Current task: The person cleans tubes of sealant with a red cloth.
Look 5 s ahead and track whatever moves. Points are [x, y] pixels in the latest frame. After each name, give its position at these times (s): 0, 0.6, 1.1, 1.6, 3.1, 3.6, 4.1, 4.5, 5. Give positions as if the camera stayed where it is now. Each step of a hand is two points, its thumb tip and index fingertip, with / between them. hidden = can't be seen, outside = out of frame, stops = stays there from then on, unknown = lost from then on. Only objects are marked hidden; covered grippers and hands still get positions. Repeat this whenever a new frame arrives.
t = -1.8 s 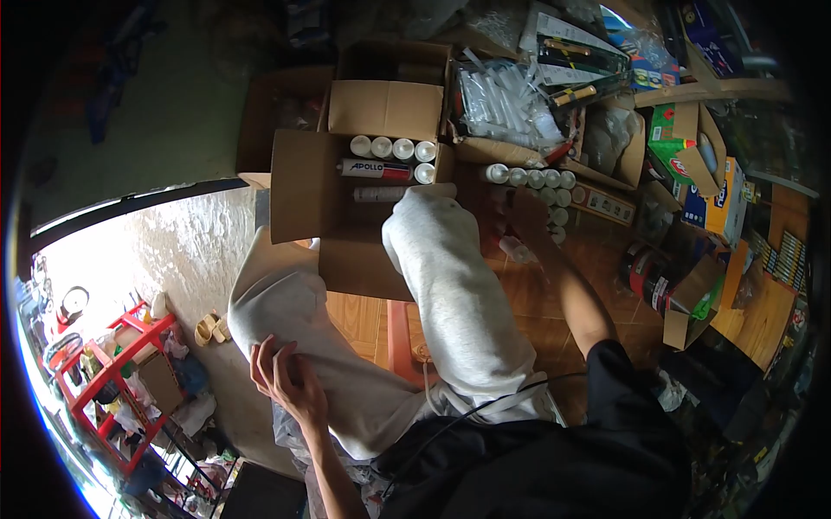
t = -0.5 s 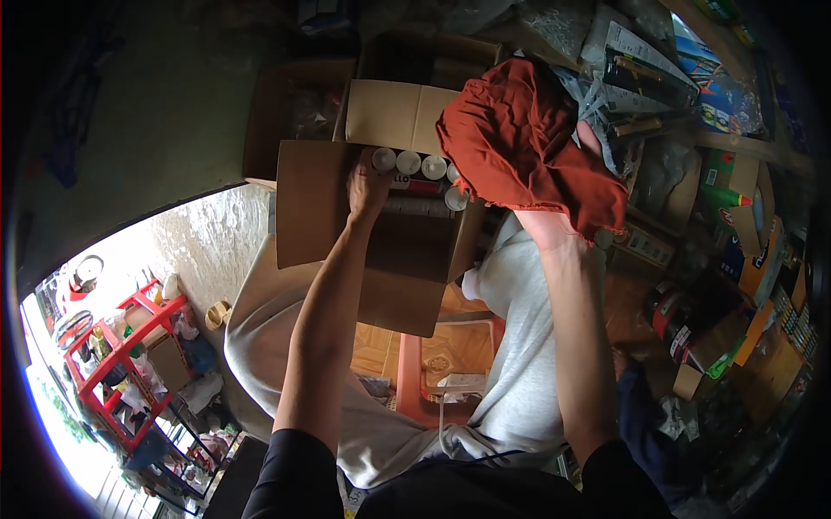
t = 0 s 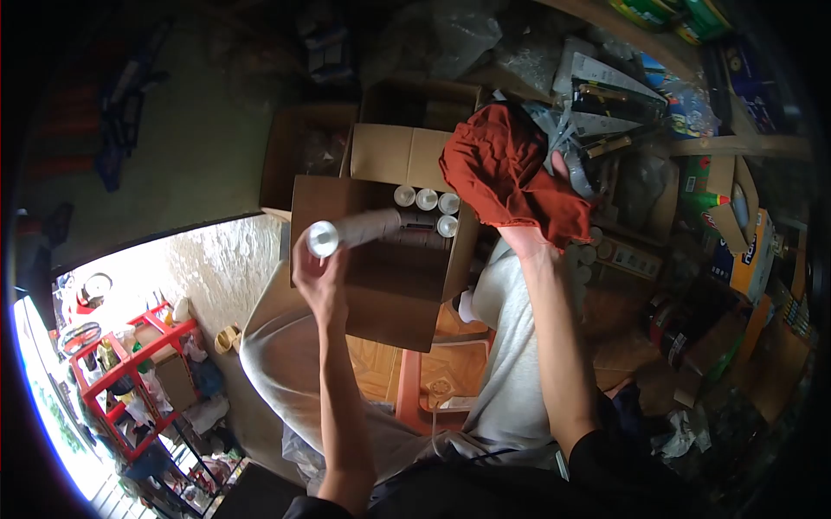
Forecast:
red cloth: [509, 175] [376, 273] [488, 243] [473, 227] [459, 261] [429, 213] [491, 249] [467, 214] [418, 421]
white sealant tube: [353, 231] [409, 266] [475, 307] [472, 293] [424, 323] [408, 283] [431, 335] [394, 256] [370, 501]
left hand: [334, 241]/[318, 224] [356, 246]/[377, 219] [469, 288]/[457, 230] [483, 343]/[489, 321] [426, 378]/[446, 364] [437, 295]/[423, 276] [433, 347]/[443, 336] [365, 269]/[349, 247] [403, 441]/[411, 403]
right hand: [558, 155]/[511, 130] [379, 274]/[377, 218] [508, 231]/[532, 186] [502, 216]/[493, 194] [494, 191]/[436, 215] [445, 181]/[444, 166] [526, 178]/[461, 195] [480, 181]/[462, 180] [414, 416]/[401, 374]

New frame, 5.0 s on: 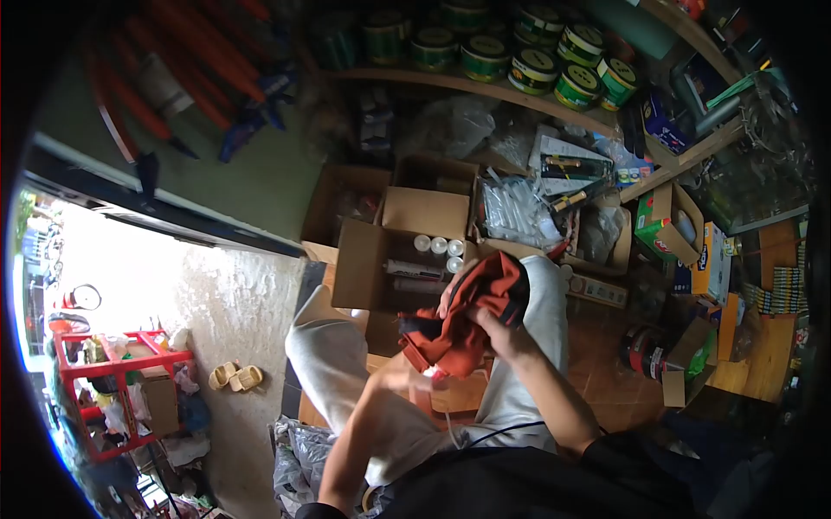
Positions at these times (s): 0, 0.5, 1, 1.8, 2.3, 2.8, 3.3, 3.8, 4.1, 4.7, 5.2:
red cloth: [467, 314] [358, 438] [402, 505] [362, 496] [381, 498] [381, 495] [398, 481] [418, 498] outside outside [358, 513]
white sealant tube: [448, 348] [375, 462] [391, 485] [374, 475] [381, 459] outside [368, 473] [388, 490] outside outside [345, 499]
left hand: [440, 384]/[445, 354] [402, 490]/[390, 471] outside/[425, 488] [436, 512]/[400, 481] [430, 514]/[408, 491] outside unknown
right hand: [467, 302]/[457, 282] [377, 433]/[363, 406] outside/[360, 454] [340, 503]/[332, 445] [372, 509]/[348, 467] outside/[349, 461] [394, 504]/[374, 451] [415, 508]/[379, 477] outside/[401, 498] outside/[324, 485] outside/[333, 456]

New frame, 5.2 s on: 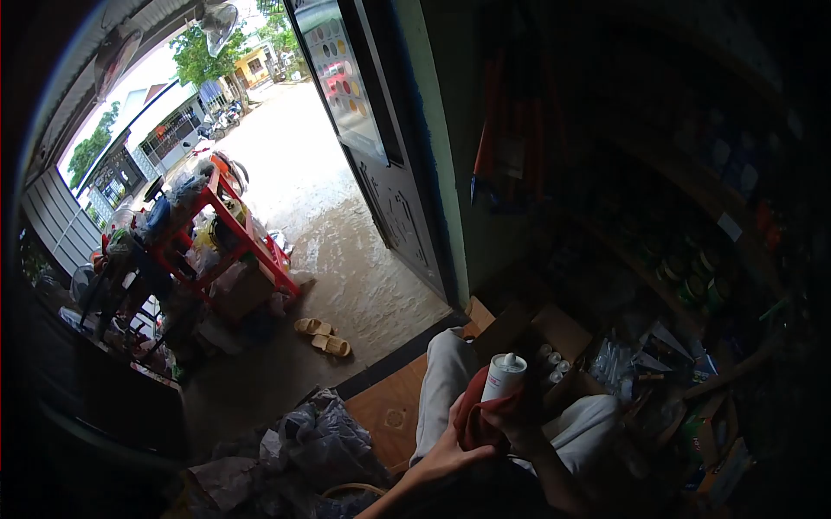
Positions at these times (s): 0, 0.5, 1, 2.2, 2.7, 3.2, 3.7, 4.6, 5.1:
red cloth: [486, 413] [538, 398] [535, 386] [497, 377] [491, 406] [497, 456] [494, 440] [477, 442] [510, 394]
white sealant tube: [497, 393] [529, 402] [511, 417] [514, 365] [473, 388] [467, 406] [461, 392] [465, 383] [495, 375]
left hand: [497, 442]/[476, 388] [487, 480]/[509, 448] [491, 471]/[512, 459] [502, 426]/[491, 399] [468, 363]/[470, 350] [433, 343]/[437, 375] [412, 309]/[424, 343] [451, 330]/[454, 360] [489, 338]/[492, 360]
right hand: [476, 418]/[506, 371] [577, 377]/[530, 356] [574, 362]/[538, 342] [498, 363]/[527, 341] [472, 426]/[487, 386] [463, 448]/[472, 412] [477, 440]/[483, 408] [475, 439]/[477, 407] [482, 417]/[500, 369]

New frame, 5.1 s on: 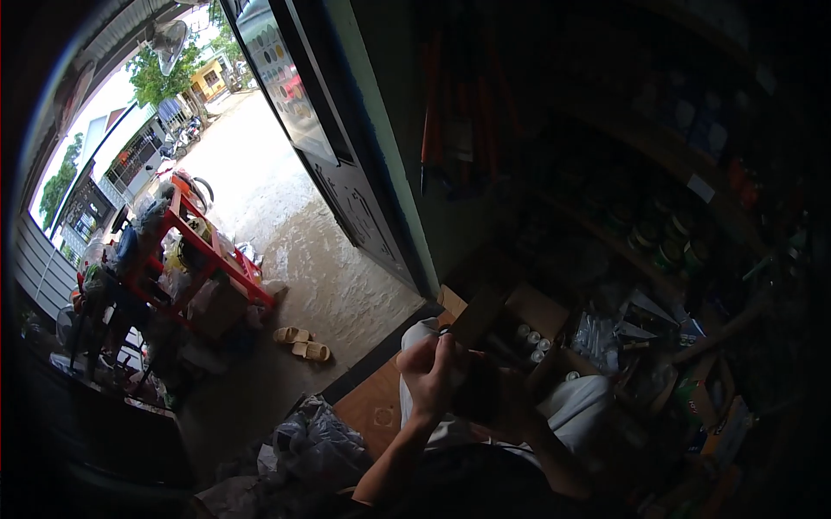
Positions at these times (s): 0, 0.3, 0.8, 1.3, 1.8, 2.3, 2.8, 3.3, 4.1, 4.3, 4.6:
red cloth: [478, 387] [488, 450] [480, 403] [505, 357] [495, 353] [518, 367] [471, 434] [486, 424] [537, 387] [560, 371] [524, 400]
white sealant tube: [457, 370] [441, 390] [463, 365] [506, 353] [495, 350] [465, 383] [441, 397] [476, 382] [546, 388] [539, 395] [470, 403]
left hand: [444, 333]/[451, 355] [377, 315]/[391, 339] [457, 322]/[469, 330] [511, 417]/[492, 374] [489, 426]/[490, 402] [429, 398]/[418, 380] [418, 366]/[436, 348] [460, 337]/[487, 312] [520, 446]/[528, 411] [519, 449]/[523, 423] [444, 426]/[444, 398]
right hand: [451, 414]/[464, 362] [456, 429]/[463, 381] [474, 396]/[482, 360] [529, 346]/[533, 326] [493, 339]/[500, 318] [502, 360]/[520, 335] [454, 447]/[462, 400] [473, 435]/[474, 399] [573, 375]/[576, 351] [578, 356]/[578, 338] [517, 383]/[520, 370]

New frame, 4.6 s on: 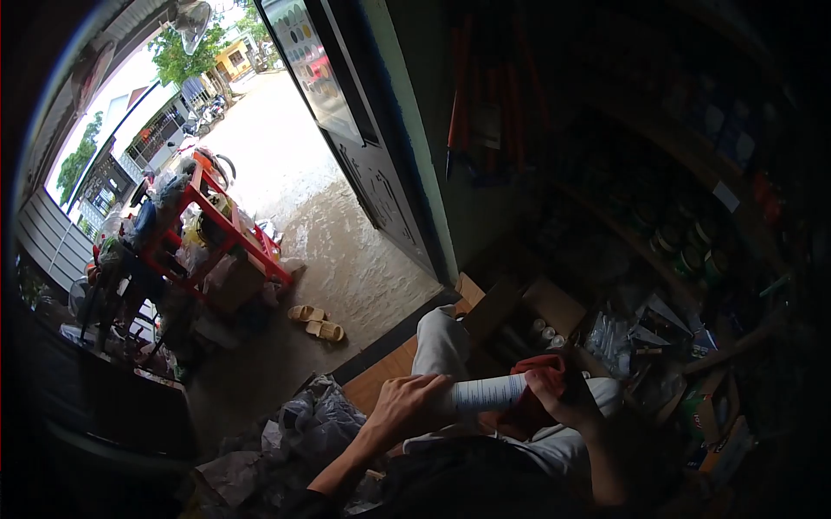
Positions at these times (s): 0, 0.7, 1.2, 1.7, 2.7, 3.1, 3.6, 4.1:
red cloth: [535, 396] [532, 413] [569, 408] [580, 416] [640, 456] [608, 443] [595, 415] [570, 405]
white sealant tube: [480, 394] [482, 428] [514, 410] [535, 412] [623, 410] [609, 428] [593, 403] [577, 402]
left hand: [452, 416]/[454, 387] [453, 457]/[462, 447] [481, 432]/[482, 401] [506, 437]/[505, 415] [608, 415]/[615, 400] [599, 441]/[620, 421] [509, 348]/[516, 336] [476, 341]/[478, 339]
right hand: [529, 378]/[534, 364] [514, 427]/[518, 403] [547, 411]/[555, 398] [570, 408]/[568, 401] [650, 450]/[643, 454] [590, 445]/[621, 420] [586, 409]/[603, 399] [565, 407]/[576, 396]

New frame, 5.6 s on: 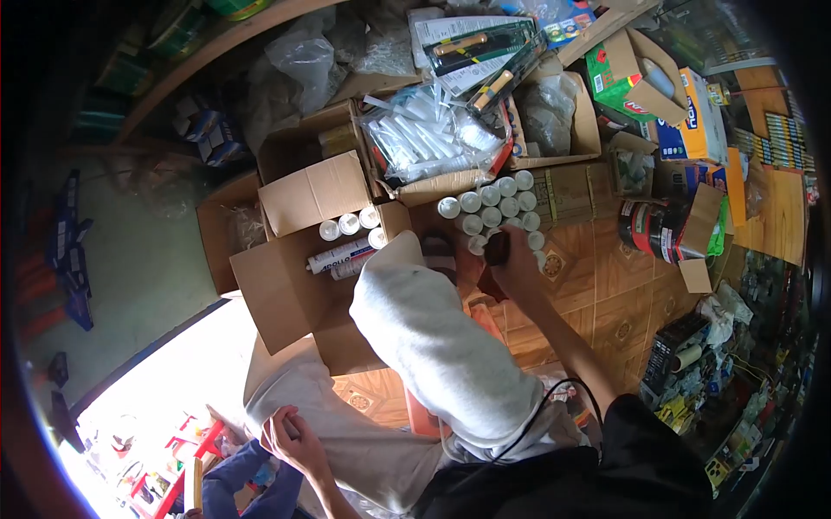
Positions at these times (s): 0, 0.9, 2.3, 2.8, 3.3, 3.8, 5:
red cloth: [496, 249] [351, 219] [406, 247] outside outside outside outside
white sealant tube: [351, 269] [351, 269] outside outside [317, 516] outside outside
left hand: [292, 418]/[292, 413] [340, 297]/[333, 281] outside/[264, 491] outside/[413, 515] outside/[338, 516] outside/[371, 510] outside/[366, 495]
right hand: [501, 254]/[506, 227] [371, 183]/[341, 154] [431, 239]/[418, 234] outside outside unknown

